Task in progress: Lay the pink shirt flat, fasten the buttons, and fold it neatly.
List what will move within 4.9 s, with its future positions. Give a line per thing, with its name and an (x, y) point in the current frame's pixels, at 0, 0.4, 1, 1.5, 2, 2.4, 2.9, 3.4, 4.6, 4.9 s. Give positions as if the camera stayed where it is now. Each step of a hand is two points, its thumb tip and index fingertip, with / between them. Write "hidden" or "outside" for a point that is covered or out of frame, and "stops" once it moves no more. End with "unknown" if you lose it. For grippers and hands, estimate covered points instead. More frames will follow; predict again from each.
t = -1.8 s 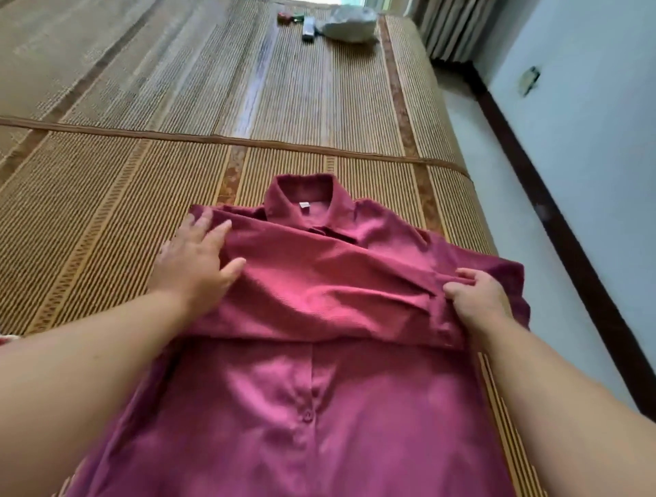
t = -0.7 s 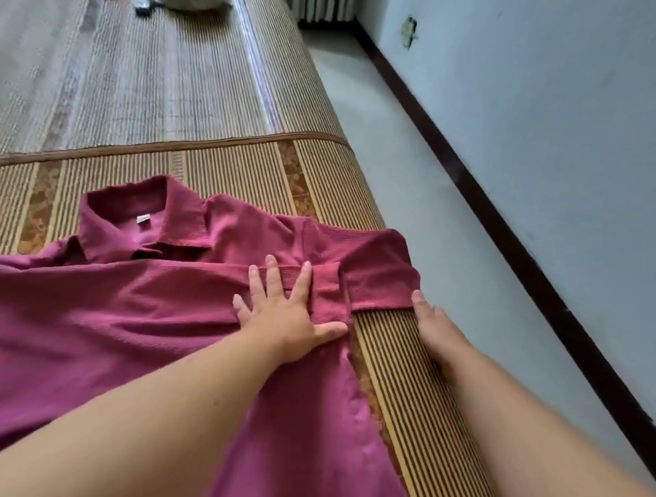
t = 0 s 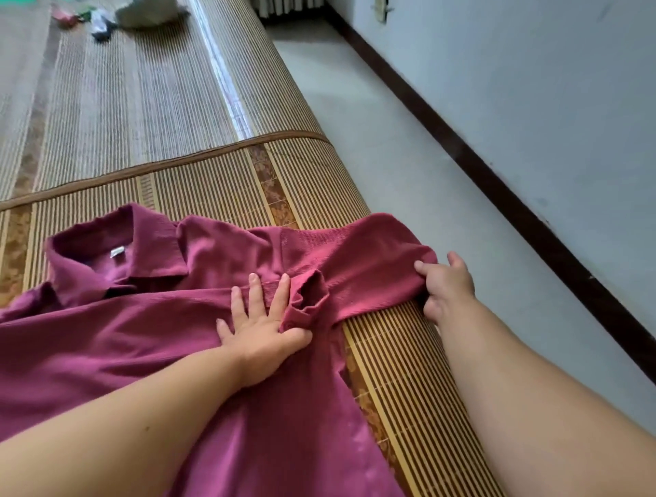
pink button-up shirt: (164, 354) (147, 388) (183, 344) (179, 362) outside (106, 471) (155, 434) (202, 403) (153, 379) (164, 393)
left hand: (315, 335)/(291, 270) (350, 408)/(321, 307) (349, 385)/(308, 297) (349, 384)/(309, 293) outside/(26, 357) outside (120, 386)/(116, 323) (268, 232)/(267, 239) (296, 376)/(306, 315) (111, 358)/(103, 294)
right hand: (413, 266)/(448, 253) (423, 258)/(465, 251) (540, 189)/(555, 205) (598, 122)/(578, 120) outside (168, 382)/(191, 322) (290, 364)/(293, 308) (321, 357)/(316, 348) (245, 226)/(233, 209) (213, 288)/(236, 238)

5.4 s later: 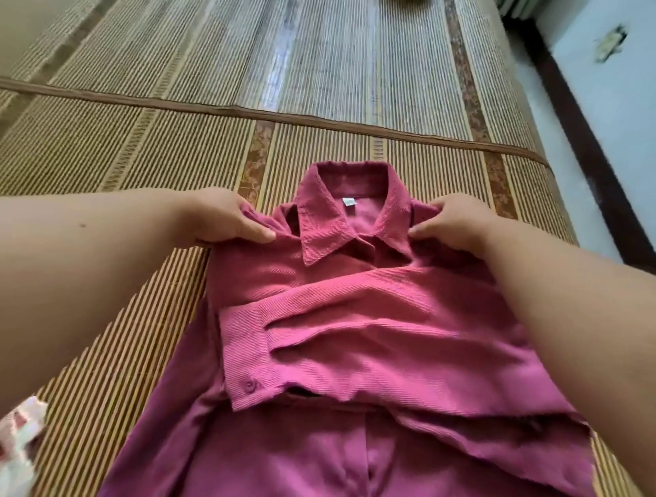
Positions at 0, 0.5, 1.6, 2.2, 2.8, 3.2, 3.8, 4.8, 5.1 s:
pink button-up shirt: (359, 364) (350, 343) outside outside outside outside outside outside outside
left hand: (277, 247)/(266, 243) (243, 183)/(252, 162) outside (160, 444)/(138, 425) (117, 440)/(107, 465) outside/(198, 405) outside outside outside
right hand: (404, 235)/(419, 234) (466, 173)/(451, 147) outside (502, 479)/(593, 452) (562, 461)/(569, 421) (491, 455)/(550, 399) (348, 441)/(381, 330) outside outside

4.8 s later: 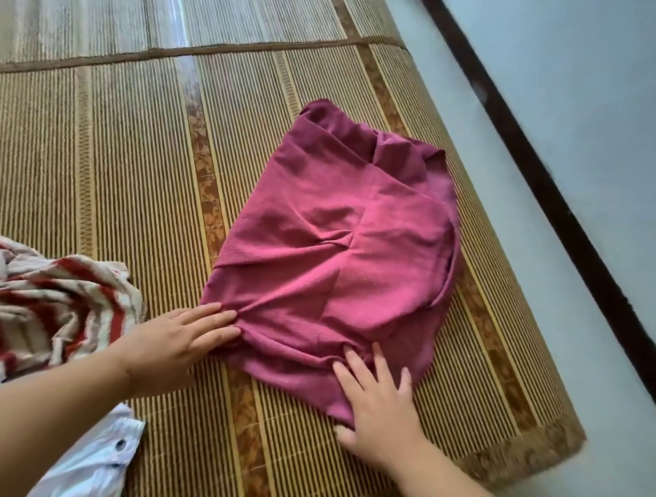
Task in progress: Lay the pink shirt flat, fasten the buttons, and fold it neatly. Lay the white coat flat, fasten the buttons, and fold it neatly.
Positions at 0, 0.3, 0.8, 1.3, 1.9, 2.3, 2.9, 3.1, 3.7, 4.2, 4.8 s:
pink button-up shirt: (343, 256) (344, 261) (349, 286) (370, 292) (342, 255) (339, 259) (341, 257) (336, 265) (288, 104) (294, 106) (294, 106)
left hand: (187, 385)/(235, 328) (246, 363)/(270, 353) (265, 401)/(302, 386) (266, 385)/(271, 361) (233, 168)/(231, 178) (310, 241)/(287, 200) (333, 344)/(318, 280) (318, 372)/(314, 300) (271, 149)/(250, 107) (281, 149)/(268, 98) (58, 193)/outside
right hand: (334, 463)/(334, 381) (395, 390)/(366, 360) (444, 398)/(407, 368) (517, 332)/(504, 345) (396, 149)/(412, 129) (353, 243)/(361, 204) (378, 290)/(389, 244) (361, 312)/(376, 253) (332, 134)/(333, 108) (304, 130)/(318, 66) (221, 183)/outside

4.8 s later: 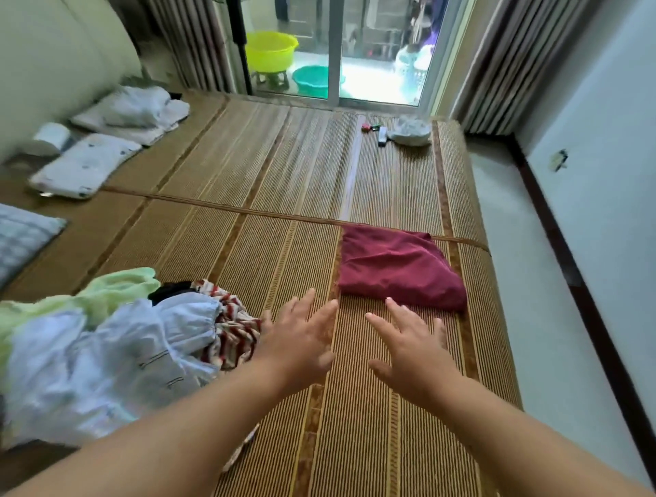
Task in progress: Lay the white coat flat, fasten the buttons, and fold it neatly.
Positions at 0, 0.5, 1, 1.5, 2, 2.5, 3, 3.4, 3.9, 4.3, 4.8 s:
white hooded coat: (108, 364) (108, 364) (108, 364) (108, 364) (106, 370) outside outside (45, 384) (277, 472) outside (420, 451)
left hand: (336, 348)/(335, 293) (225, 391)/(226, 366) outside (10, 409)/(22, 387) (30, 395)/(34, 371) outside outside outside (175, 286)/(160, 274) unknown
right hand: (364, 356)/(365, 305) (251, 384)/(248, 353) (46, 376)/(66, 361) (66, 393)/(88, 369) (105, 381)/(105, 385) (25, 233)/(34, 251) outside outside/(139, 31) unknown

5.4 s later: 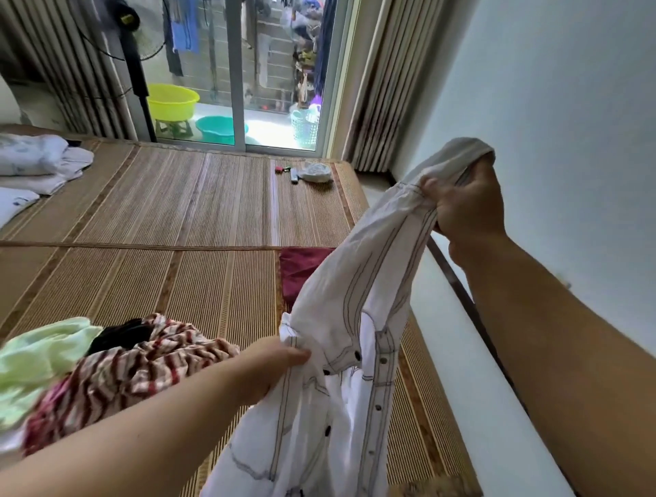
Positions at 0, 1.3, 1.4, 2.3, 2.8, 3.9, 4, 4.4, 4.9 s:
white hooded coat: (338, 369) (306, 365) (305, 369) (314, 364) (315, 371) (313, 363) (314, 366) (321, 368) (319, 374)
left hand: (309, 354)/(308, 356) (300, 354)/(283, 335) (297, 356)/(280, 335) (300, 379)/(292, 347) (276, 357)/(271, 335) (199, 397)/(201, 397) (197, 412)/(196, 403) (323, 442)/(301, 406) (249, 416)/(249, 418)
right hand: (422, 174)/(457, 147) (326, 336)/(337, 325) (324, 343)/(333, 330) (348, 373)/(364, 355) (392, 371)/(398, 358) (355, 364)/(353, 354) (359, 363)/(361, 355) (352, 376)/(350, 365) (335, 385)/(336, 370)

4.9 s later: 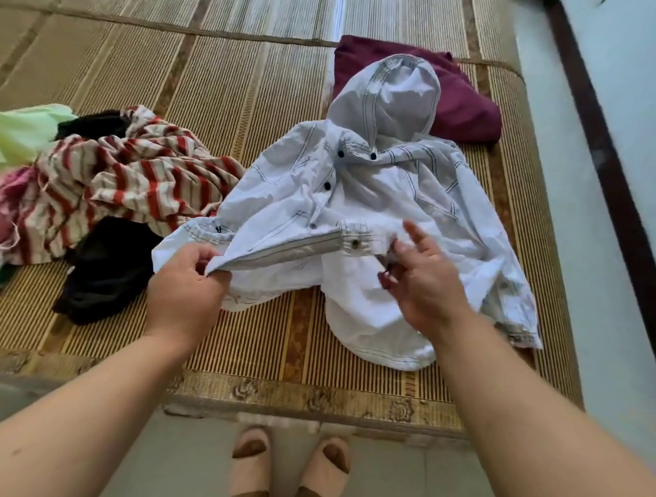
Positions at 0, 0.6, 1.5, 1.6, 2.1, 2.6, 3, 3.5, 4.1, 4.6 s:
white hooded coat: (364, 220) (356, 209) (356, 228) (358, 231) (356, 249) (345, 255) (350, 259) (349, 252) (354, 258) (370, 255)
left hand: (228, 259)/(226, 262) (245, 218)/(248, 221) (180, 197)/(184, 212) (207, 230)/(212, 229) (235, 262)/(236, 272) (193, 351)/(220, 339) (204, 395)/(226, 366) (233, 401)/(242, 369) (292, 331)/(304, 270) (446, 448)/(447, 399)
right hand: (391, 244)/(396, 222) (452, 285)/(445, 293) (486, 344)/(501, 313) (462, 375)/(470, 319) (341, 405)/(336, 399) (329, 290)/(323, 281) (356, 330)/(379, 305) (393, 239)/(412, 228) (400, 368)/(414, 354) (464, 448)/(442, 424)

